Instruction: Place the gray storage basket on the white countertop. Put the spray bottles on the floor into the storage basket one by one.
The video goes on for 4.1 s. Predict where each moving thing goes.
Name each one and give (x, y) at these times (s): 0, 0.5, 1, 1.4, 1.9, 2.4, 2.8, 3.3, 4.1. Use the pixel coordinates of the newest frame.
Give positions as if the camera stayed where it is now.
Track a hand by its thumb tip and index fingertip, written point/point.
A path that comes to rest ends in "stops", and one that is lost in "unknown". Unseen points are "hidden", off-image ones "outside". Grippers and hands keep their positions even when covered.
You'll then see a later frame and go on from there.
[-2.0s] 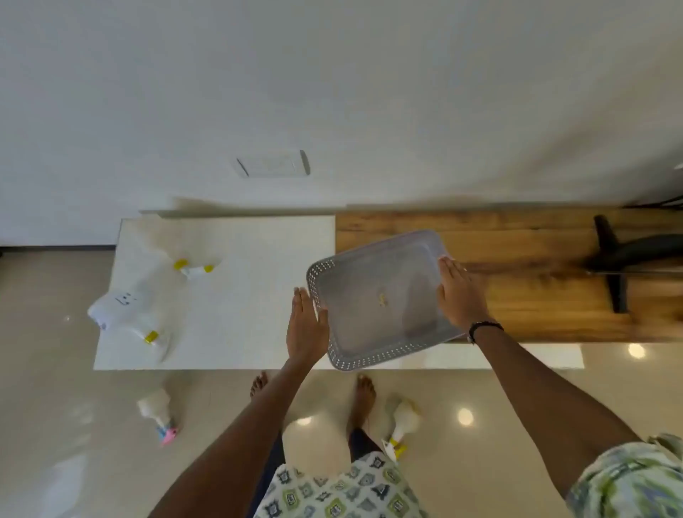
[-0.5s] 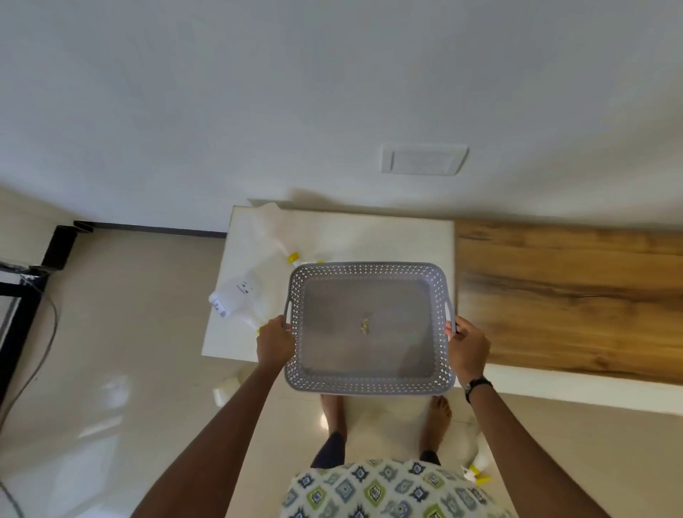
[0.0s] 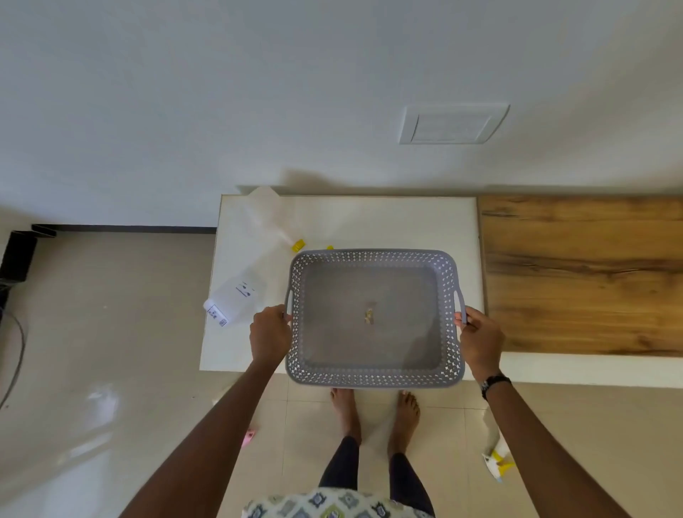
gray perforated storage basket: (375, 318) (369, 295) (368, 280) stops
white spray bottle with yellow nozzle: (277, 220) (277, 220) (277, 220) (277, 220) (277, 220) (253, 205) (341, 230) (418, 249) (420, 241)
left hand: (283, 316)/(288, 320) (277, 295)/(280, 291) (279, 281)/(283, 279) (273, 249)/(273, 228) (270, 222)/(287, 206) (279, 212)/(274, 191) (369, 230)/(342, 212) (434, 265)/(415, 245) (402, 269)/(398, 238)
right hand: (465, 319)/(455, 315) (460, 293)/(453, 286) (458, 283)/(451, 277) (375, 283)/(375, 257) (339, 269)/(344, 244) (334, 269)/(339, 245) (328, 256)/(346, 232) (414, 254)/(425, 245) (418, 247)/(433, 225)

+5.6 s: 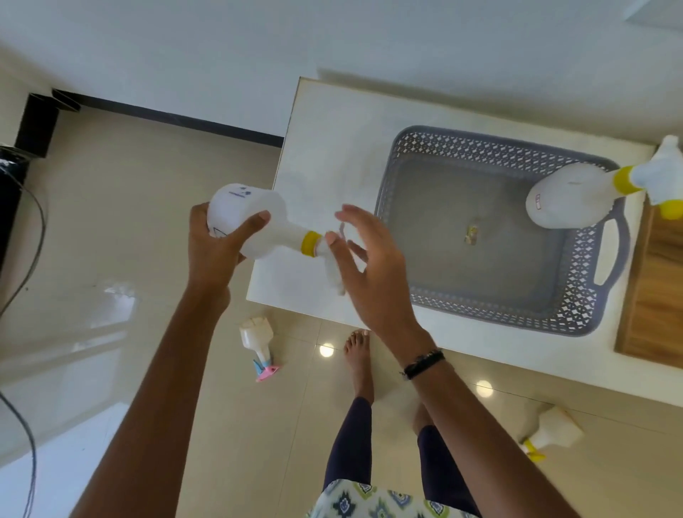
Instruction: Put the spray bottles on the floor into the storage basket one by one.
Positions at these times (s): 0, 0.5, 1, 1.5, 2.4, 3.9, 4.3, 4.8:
labeled spray bottle with yellow collar: (267, 226) (484, 208) (501, 189) (511, 186) stops
spray bottle with yellow trigger and blue nozzle: (551, 431) (551, 431) (551, 431) (551, 431) (551, 431) (542, 472) outside (618, 506)
left hand: (264, 212)/(225, 197) (467, 193)/(459, 203) (501, 211)/(481, 182) (495, 218)/(466, 184) (564, 471)/(576, 461) (519, 473)/(514, 467) outside/(580, 499) (648, 503)/(589, 459)
right hand: (332, 236)/(336, 215) (495, 220)/(531, 177) (531, 193)/(546, 159) (530, 206)/(566, 165) (618, 496)/(633, 476) (542, 459)/(563, 446) (606, 506)/(625, 474) (583, 478)/(586, 420)

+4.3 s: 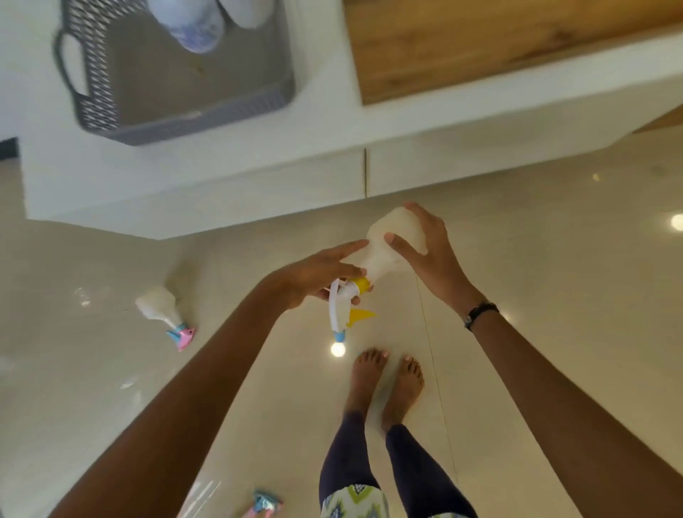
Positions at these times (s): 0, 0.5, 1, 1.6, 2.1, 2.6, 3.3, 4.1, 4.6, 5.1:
spray bottle with yellow trigger and blue nozzle: (379, 256) (111, 79) (78, 11) (109, 4) (108, 9) (114, 12) stops
spray bottle with pink head and blue trigger: (164, 313) (164, 313) (164, 313) (164, 313) (164, 313) (164, 313) (164, 313) (166, 307) (114, 318) outside
left hand: (367, 274)/(373, 246) (51, 20)/(128, 82) (59, 29)/outside (99, 28)/outside (81, 38)/(66, 2) (63, 249)/(65, 230) (110, 399)/(117, 389) unknown
right hand: (389, 236)/(405, 204) (136, 105)/(127, 57) outside outside (103, 17)/outside (83, 206)/(81, 198) (165, 359)/(166, 360) (173, 327)/(180, 322) (121, 325)/(134, 320) outside

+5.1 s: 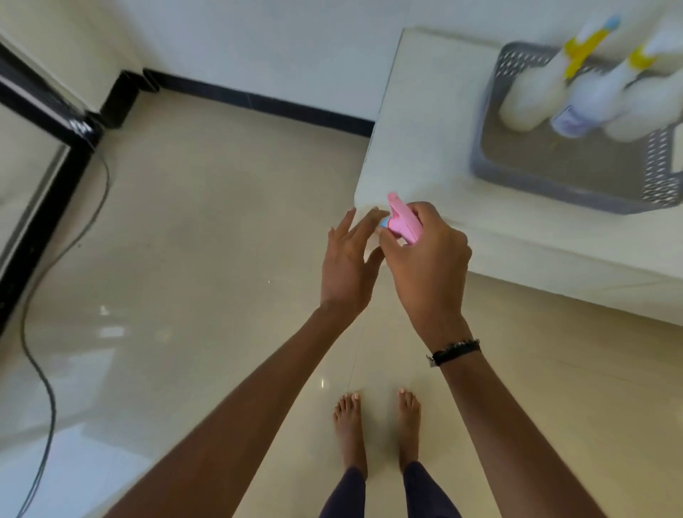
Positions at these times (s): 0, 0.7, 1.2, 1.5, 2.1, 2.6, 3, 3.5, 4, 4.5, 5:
spray bottle with pink head and blue trigger: (393, 230) (654, 113) (663, 160) stops
left hand: (382, 245)/(382, 211) (663, 106)/(669, 73) (665, 161)/(671, 134) (661, 158)/(669, 130) (644, 227)/(656, 208) (632, 462)/(646, 447) outside unknown
right hand: (379, 224)/(404, 208) (631, 137)/outside (658, 165)/(679, 156) (653, 165)/(679, 155) outside (642, 478)/(652, 454) outside outside outside outside outside

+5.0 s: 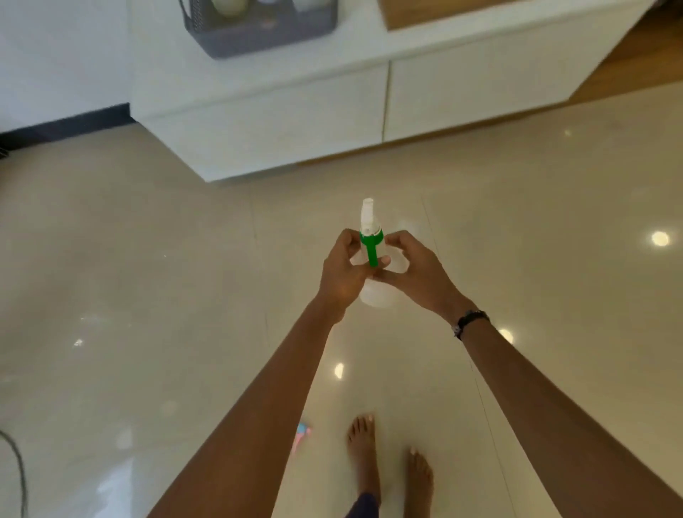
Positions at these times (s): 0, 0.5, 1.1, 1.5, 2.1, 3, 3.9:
spray bottle with green trigger: (376, 267) (296, 46) outside outside outside hidden hidden
left hand: (389, 259)/(375, 241) (302, 31)/(282, 15) outside outside outside (256, 274)/(257, 266) (269, 515)/(256, 494)
right hand: (368, 273)/(381, 246) (289, 38)/(295, 13) outside outside outside (282, 258)/(276, 249) (303, 455)/(297, 445)

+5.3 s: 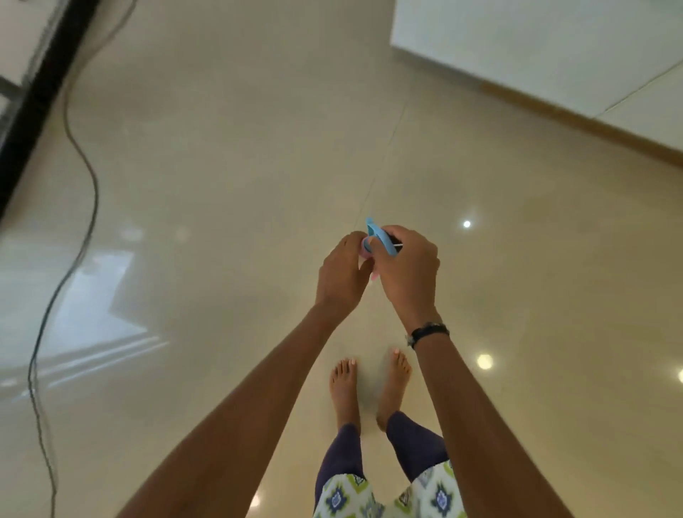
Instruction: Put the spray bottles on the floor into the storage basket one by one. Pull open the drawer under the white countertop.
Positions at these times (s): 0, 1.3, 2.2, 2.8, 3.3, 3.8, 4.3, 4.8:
spray bottle with blue head and pink trigger: (368, 254) outside outside stops
left hand: (373, 252)/(370, 251) outside outside outside outside outside outside outside
right hand: (372, 236)/(376, 235) outside outside outside outside outside outside outside

